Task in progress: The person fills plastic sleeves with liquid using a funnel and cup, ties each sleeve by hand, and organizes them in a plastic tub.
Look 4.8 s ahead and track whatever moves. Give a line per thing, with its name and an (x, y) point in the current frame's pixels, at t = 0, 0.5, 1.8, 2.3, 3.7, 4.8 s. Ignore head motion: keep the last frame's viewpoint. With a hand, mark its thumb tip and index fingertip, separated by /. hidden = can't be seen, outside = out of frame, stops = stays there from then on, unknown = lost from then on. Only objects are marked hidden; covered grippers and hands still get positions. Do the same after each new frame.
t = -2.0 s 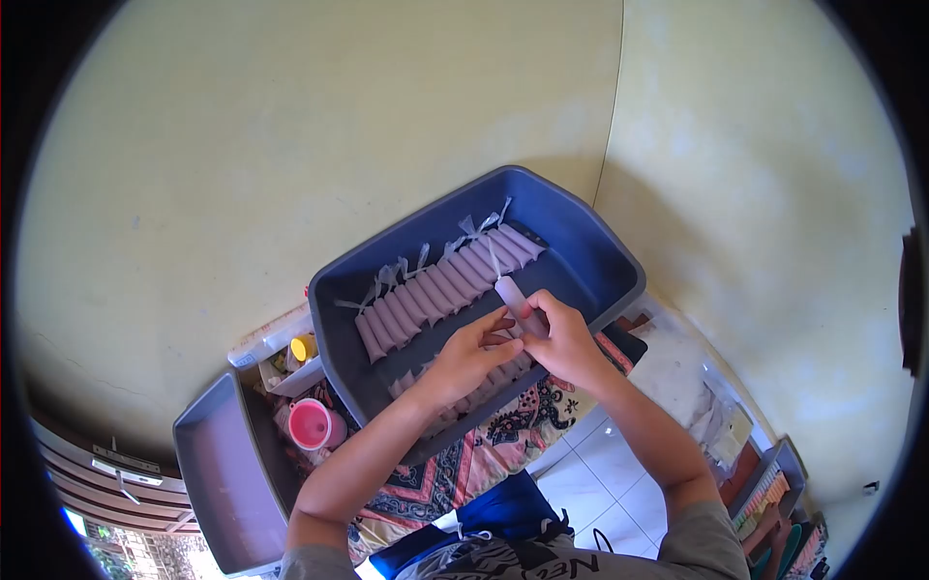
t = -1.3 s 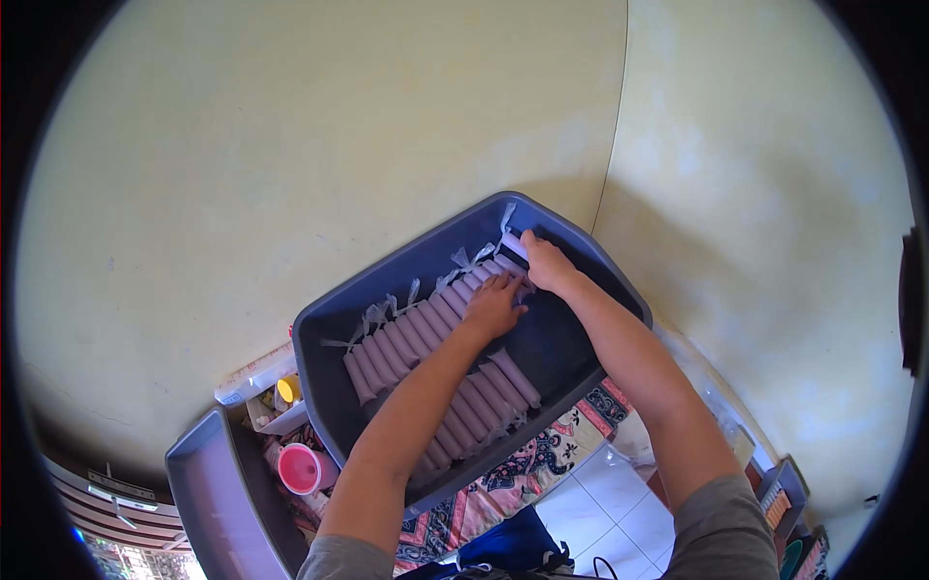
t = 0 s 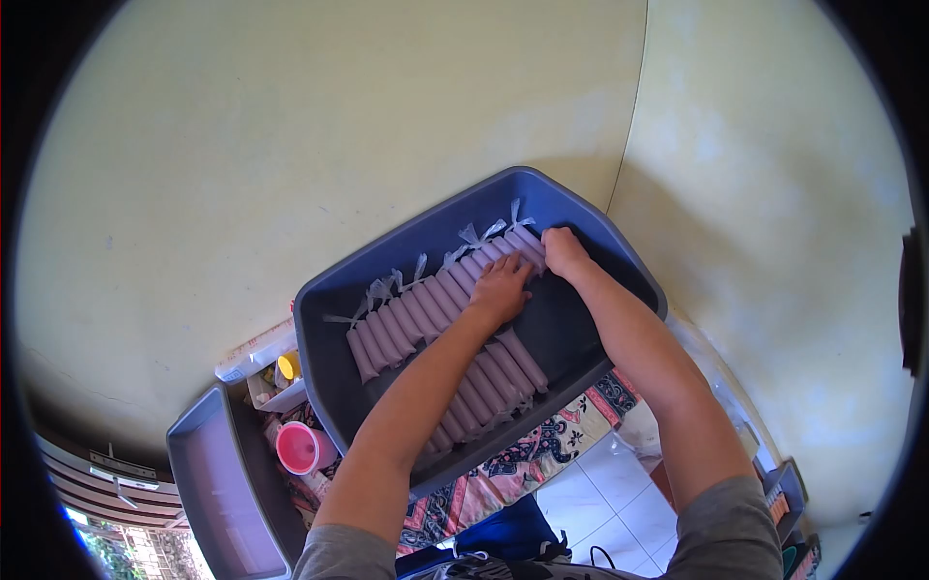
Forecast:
left hand: (528, 296)/(531, 264) (531, 277)/(525, 258) (458, 326)/(454, 294) (387, 452)/(383, 425) (336, 525)/(326, 509) (340, 528)/(322, 506)
right hand: (551, 247)/(546, 240) (544, 256)/(540, 247) (530, 259)/(527, 242) (469, 396)/(465, 369) (345, 516)/(340, 508) (344, 508)/(338, 502)

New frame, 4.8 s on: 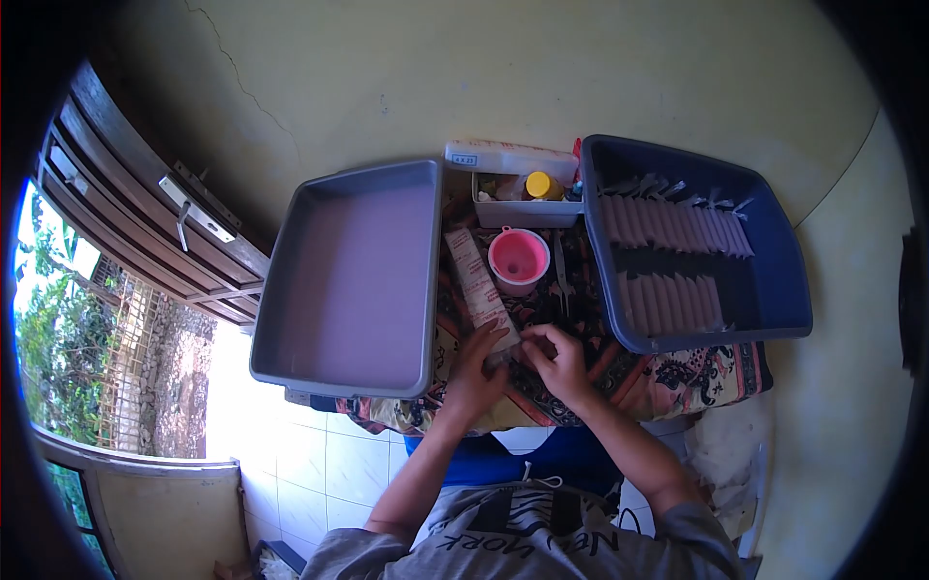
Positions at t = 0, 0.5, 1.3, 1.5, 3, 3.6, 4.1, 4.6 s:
clear plastic sleeve: (511, 345) (511, 344) (540, 338) (526, 359) (524, 367) (530, 360) (523, 362) (519, 360)
pink funnel: (518, 255) (518, 255) (518, 255) (518, 255) (535, 222) (572, 263) (567, 275) (548, 285)
left hand: (498, 366)/(502, 330) (500, 349)/(507, 334) (511, 335)/(521, 320) (511, 330)/(511, 319) (510, 340)/(509, 335) (525, 324)/(521, 317) (521, 330)/(517, 326) (524, 331)/(523, 317)
right hand: (526, 344)/(525, 334) (531, 350)/(522, 340) (545, 305)/(542, 300) (524, 321)/(522, 316) (539, 259)/(542, 249) (613, 285)/(607, 277) (597, 300)/(595, 292) (575, 322)/(578, 309)

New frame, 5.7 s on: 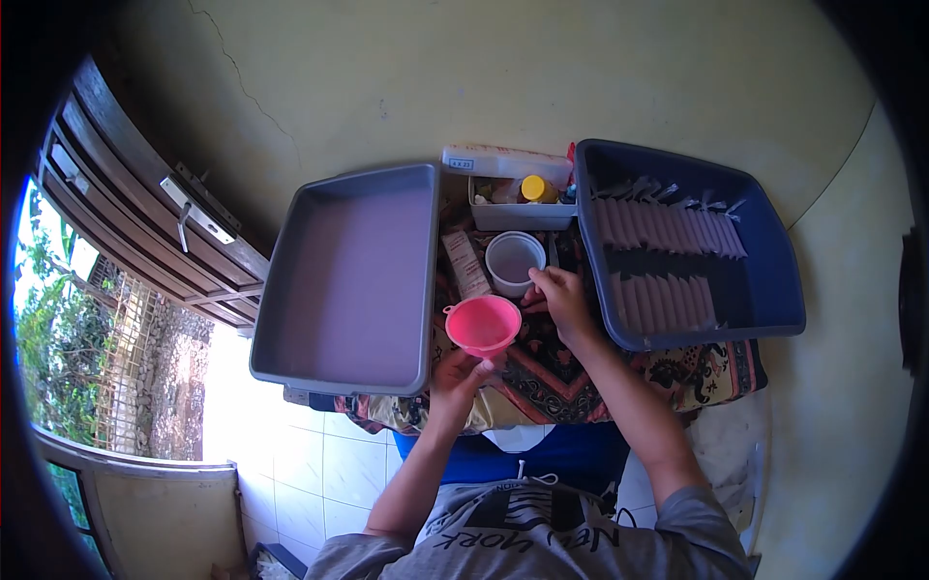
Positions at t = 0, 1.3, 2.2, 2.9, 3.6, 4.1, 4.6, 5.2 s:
clear plastic sleeve: (498, 381) (518, 366) (523, 355) (522, 352) (522, 349) (519, 347) (512, 341) (484, 340)
pink funnel: (483, 325) (532, 292) (535, 285) (535, 277) (529, 274) (525, 270) (505, 265) (439, 260)
translucent plastic measuring cup: (515, 262) (548, 206) (543, 197) (551, 192) (548, 195) (553, 188) (562, 188) (515, 272)
left hand: (492, 362)/(493, 346) (533, 335)/(534, 321) (538, 324)/(536, 306) (536, 325)/(533, 303) (533, 316)/(530, 296) (531, 316)/(527, 296) (516, 313)/(516, 292) (466, 306)/(464, 289)
right hand: (532, 269)/(534, 291) (576, 237)/(586, 267) (579, 231)/(598, 257) (583, 219)/(593, 254) (581, 229)/(597, 249) (583, 220)/(592, 250) (589, 215)/(584, 244) (534, 281)/(531, 300)

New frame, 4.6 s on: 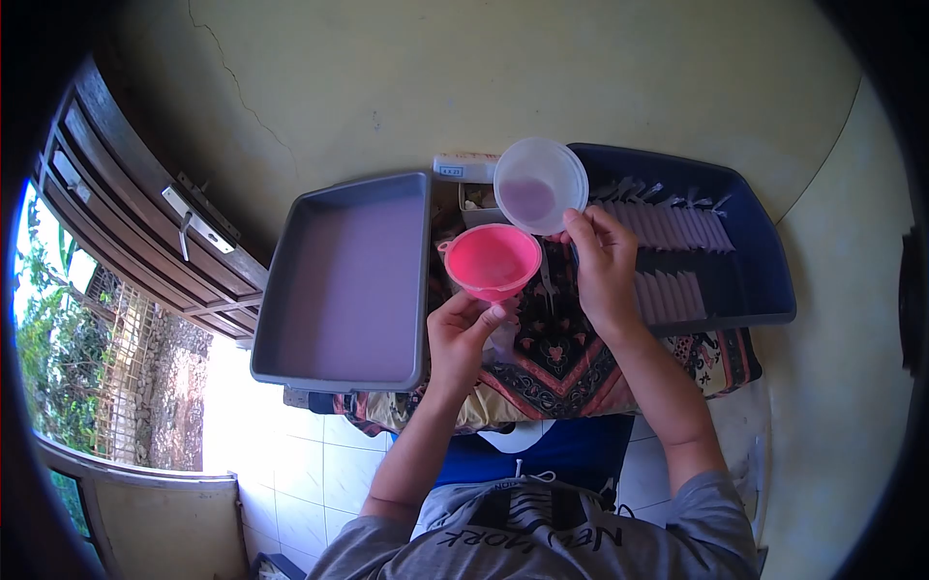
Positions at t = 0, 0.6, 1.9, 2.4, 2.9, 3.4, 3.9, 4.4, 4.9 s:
clear plastic sleeve: (502, 333) (475, 333) (486, 341) (476, 332) (487, 332) (521, 320) (527, 337) (517, 340) (518, 335)
pink funnel: (492, 261) (430, 258) (485, 266) (521, 240) (505, 269) stops
translucent plastic measuring cup: (540, 186) (504, 271) hidden (505, 298) stops
left hand: (505, 307)/(504, 288) (457, 301)/(455, 286) (492, 310)/(490, 291) (472, 297)/(469, 291) (490, 307)/(484, 304) (486, 304)/(501, 296) (525, 333)/(523, 317) (523, 332)/(503, 314) (521, 343)/(508, 318)
right hand: (568, 211)/(565, 239) (524, 280)/(521, 298) (509, 305)/(523, 260) (523, 270)/(535, 257) (507, 314)/(502, 284) (528, 284)/(522, 280) (535, 298)/(532, 299) (538, 330)/(510, 317) (538, 330)/(532, 319)

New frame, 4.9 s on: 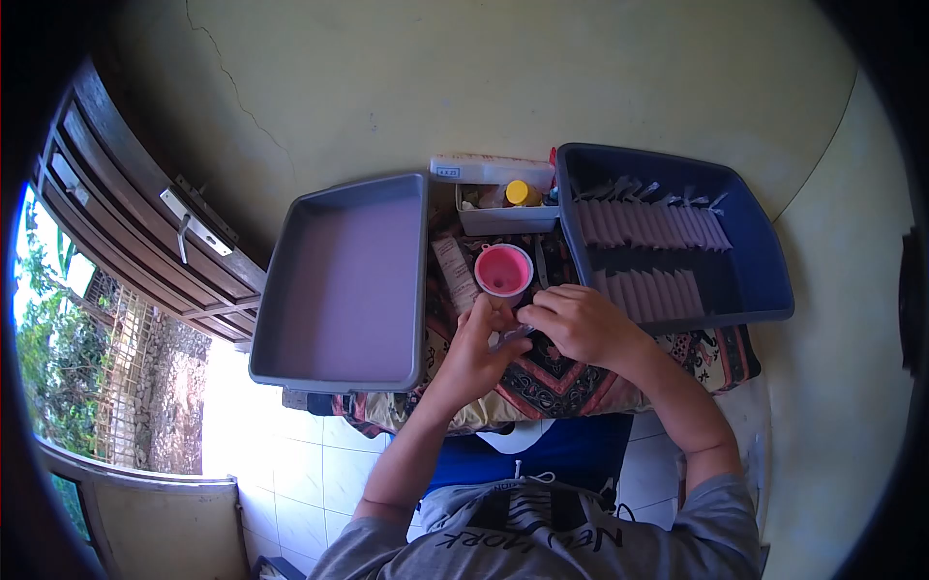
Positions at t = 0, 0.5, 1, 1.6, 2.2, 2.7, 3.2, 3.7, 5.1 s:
clear plastic sleeve: (515, 333) (521, 345) (513, 349) (517, 353) (519, 358) (509, 357) (513, 357) (513, 358) (514, 365)
left hand: (519, 342)/(506, 317) (520, 349)/(508, 334) (525, 345)/(507, 330) (521, 344)/(512, 330) (530, 360)/(522, 341) (525, 348)/(508, 334) stops
right hand: (536, 328)/(530, 317) (543, 330)/(554, 330) (533, 326)/(525, 330) (531, 338)/(540, 337) (534, 346)/(542, 345) (533, 351)/(537, 345) (536, 353)/(542, 347) (535, 352)/(536, 344) (534, 349)/(532, 339)

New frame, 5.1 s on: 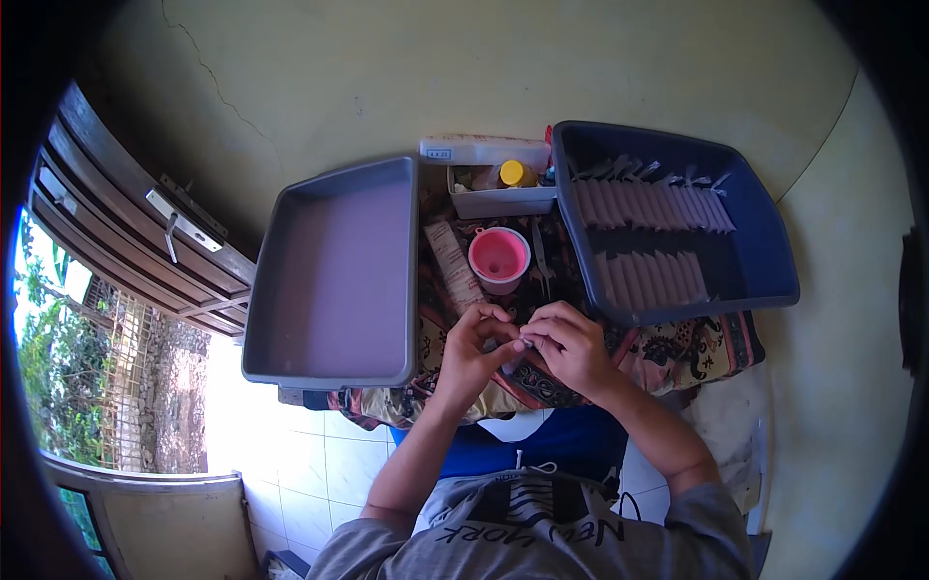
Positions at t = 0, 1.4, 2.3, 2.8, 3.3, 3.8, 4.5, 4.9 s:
left hand: (523, 345)/(506, 318) (507, 336)/(486, 323) (503, 341)/(492, 321) (495, 337)/(499, 323) (496, 325)/(483, 320) (486, 314)/(463, 307) (489, 320)/(471, 316) (491, 312)/(471, 307)
right hand: (532, 338)/(530, 328) (527, 366)/(530, 353) (518, 347)/(522, 341) (516, 348)/(517, 340) (522, 346)/(529, 338) (534, 356)/(522, 353) (519, 348)/(518, 339) (519, 347)/(528, 336)

